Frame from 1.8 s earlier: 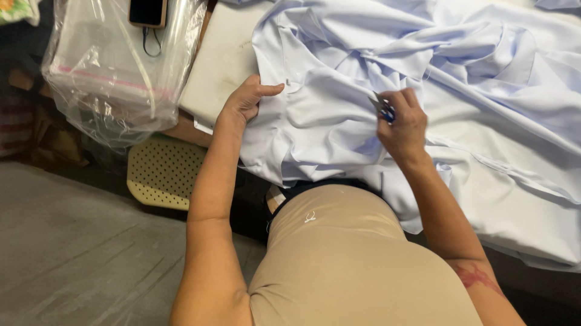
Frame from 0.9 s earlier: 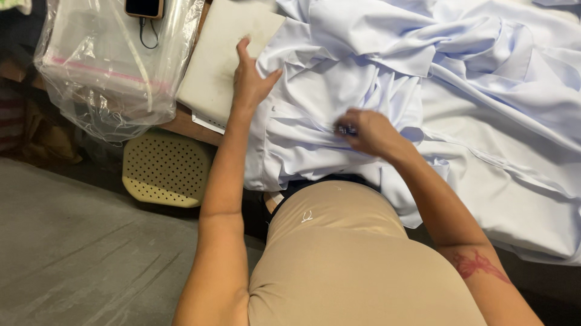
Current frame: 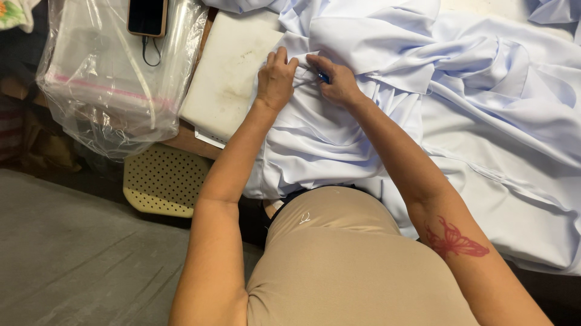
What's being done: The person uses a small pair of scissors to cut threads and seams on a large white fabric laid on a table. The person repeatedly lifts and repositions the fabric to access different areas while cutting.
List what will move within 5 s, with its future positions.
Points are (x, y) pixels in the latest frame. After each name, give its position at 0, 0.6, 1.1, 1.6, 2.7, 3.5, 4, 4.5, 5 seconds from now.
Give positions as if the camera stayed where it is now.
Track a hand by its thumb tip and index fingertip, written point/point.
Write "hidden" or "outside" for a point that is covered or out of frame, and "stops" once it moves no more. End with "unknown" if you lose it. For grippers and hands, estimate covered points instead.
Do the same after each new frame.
small blue-handled scissors: (321, 75) (323, 67) (302, 72) (314, 74) hidden (325, 62) (329, 62) (328, 85) (321, 82)
large white fabric garment: (386, 106) (383, 107) (382, 111) (385, 111) (380, 106) (387, 117) (388, 119) stops
left hand: (285, 74)/(293, 67) (282, 59)/(279, 61) (290, 62)/(286, 64) (274, 54)/(270, 56) (288, 86)/(293, 71) (301, 81)/(307, 68) (302, 78)/(299, 76) (309, 77)/(305, 78) (309, 80)/(309, 79)
right hand: (321, 79)/(309, 54) (312, 67)/(315, 52) (297, 75)/(304, 76) (308, 76)/(314, 74) (354, 87)/(362, 85) (314, 70)/(314, 72) (312, 60)/(313, 59) (320, 83)/(329, 81) (314, 85)/(324, 83)

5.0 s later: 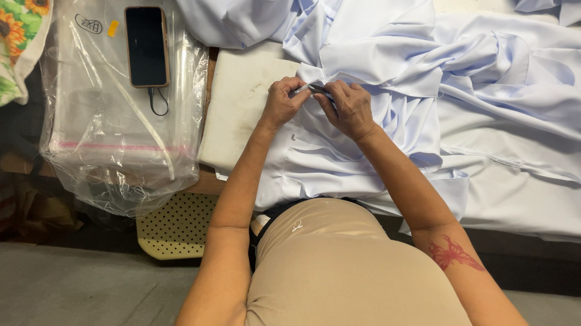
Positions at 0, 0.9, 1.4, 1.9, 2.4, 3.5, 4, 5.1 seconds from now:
small blue-handled scissors: (322, 91) (328, 86) (327, 95) (324, 117) hidden hidden hidden (326, 74)
large white fabric garment: (398, 112) (395, 109) (394, 109) (392, 108) (391, 103) (390, 101) (386, 93) (398, 96)
left hand: (309, 90)/(308, 89) (313, 97)/(306, 98) (295, 92)/(302, 76) (313, 94)/(315, 97) (299, 96)/(303, 98) (296, 99)/(298, 97) (291, 95)/(294, 96) (294, 88)/(298, 76)
right hand: (316, 95)/(326, 91) (317, 91)/(321, 81) (329, 97)/(328, 95) (319, 121)/(316, 113) (311, 89)/(314, 111) (307, 89)/(312, 108) (300, 83)/(306, 101) (318, 82)/(320, 73)

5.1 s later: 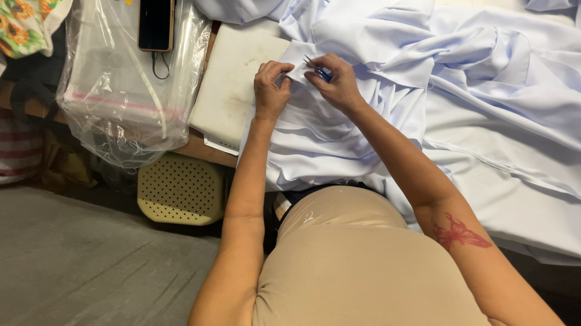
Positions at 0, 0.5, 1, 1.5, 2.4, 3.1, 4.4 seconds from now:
small blue-handled scissors: (319, 70) (320, 77) (323, 77) (329, 75) hidden hidden (323, 81)
left hand: (288, 80)/(292, 69) (296, 72)/(299, 62) (297, 70)/(299, 61) (289, 69)/(288, 64) (309, 74)/(306, 62) (312, 76)/(315, 68) (299, 71)/(302, 66)
right hand: (309, 76)/(313, 68) (312, 79)/(322, 81) (313, 79)/(323, 81) (309, 80)/(319, 64) (339, 51)/(331, 77) (326, 66)/(332, 87) (312, 80)/(319, 85)

